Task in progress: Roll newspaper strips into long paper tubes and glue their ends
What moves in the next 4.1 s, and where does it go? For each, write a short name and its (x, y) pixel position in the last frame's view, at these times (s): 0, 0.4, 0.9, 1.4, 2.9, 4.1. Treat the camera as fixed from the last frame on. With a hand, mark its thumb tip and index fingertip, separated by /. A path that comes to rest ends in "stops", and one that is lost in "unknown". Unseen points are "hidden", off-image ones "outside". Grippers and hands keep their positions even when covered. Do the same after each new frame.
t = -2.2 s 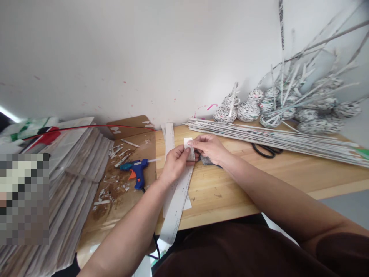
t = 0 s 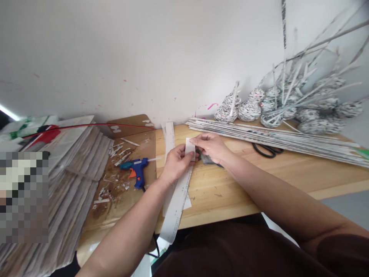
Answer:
left hand: (196, 152)/(196, 150) (199, 152)/(195, 148) (195, 148)/(197, 151) (198, 151)/(199, 156) (200, 153)/(202, 155) (200, 153)/(199, 157)
right hand: (188, 139)/(194, 144) (186, 143)/(196, 148) (187, 145)/(189, 150) (186, 145)/(191, 150) (187, 147)/(194, 149) (187, 142)/(196, 147)

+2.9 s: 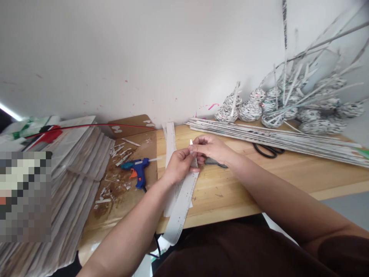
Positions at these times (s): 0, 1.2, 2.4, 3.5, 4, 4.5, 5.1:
left hand: (201, 153)/(203, 155) (201, 154)/(200, 157) (201, 154)/(202, 156) (204, 157)/(203, 160) stops

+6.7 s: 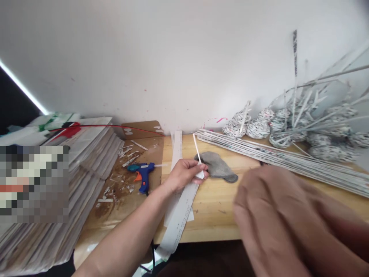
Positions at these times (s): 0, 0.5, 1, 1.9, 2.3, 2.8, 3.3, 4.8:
left hand: (207, 166)/(209, 169) (207, 166)/(209, 168) (210, 170)/(210, 177) (211, 173)/(210, 180) (209, 170)/(209, 179) (211, 173)/(209, 180) (208, 168)/(209, 173) (208, 169)/(209, 175)

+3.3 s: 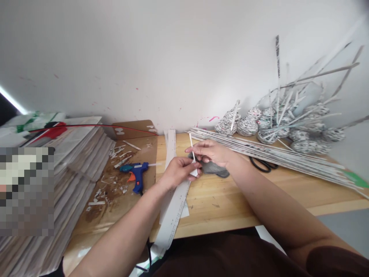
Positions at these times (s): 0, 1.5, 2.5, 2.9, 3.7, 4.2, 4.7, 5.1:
newspaper strip rolled into a tube: (183, 186) (185, 184) (193, 174) (195, 173) (197, 171) (196, 169) stops
right hand: (191, 149)/(189, 152) (189, 151)/(194, 155) (191, 150)/(194, 153) (191, 151)/(191, 154) (193, 150)/(196, 152) (195, 151)/(195, 148) (193, 152)/(198, 153) (190, 148)/(192, 152)

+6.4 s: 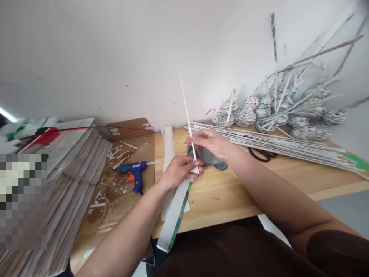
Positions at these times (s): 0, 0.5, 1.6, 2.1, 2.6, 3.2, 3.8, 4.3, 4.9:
newspaper strip rolled into a tube: (195, 160) (197, 160) (197, 158) (198, 154) (199, 148) (198, 144) (197, 139) stops

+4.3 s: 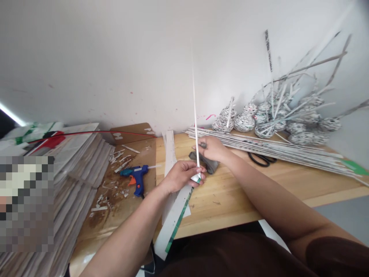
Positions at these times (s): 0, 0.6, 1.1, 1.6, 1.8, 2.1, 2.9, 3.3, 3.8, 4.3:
newspaper strip rolled into a tube: (197, 142) (197, 143) (197, 136) (197, 129) (200, 124) (200, 120) (201, 117) (198, 115) (203, 113) (203, 113)
right hand: (194, 146)/(197, 149) (196, 140)/(193, 143) (196, 139)/(196, 142) (196, 141)/(194, 143) (197, 138)/(194, 140) (197, 139)/(195, 140) (196, 141)/(193, 144) (197, 142)/(196, 144) (198, 140)/(195, 142) (199, 140)/(197, 143)

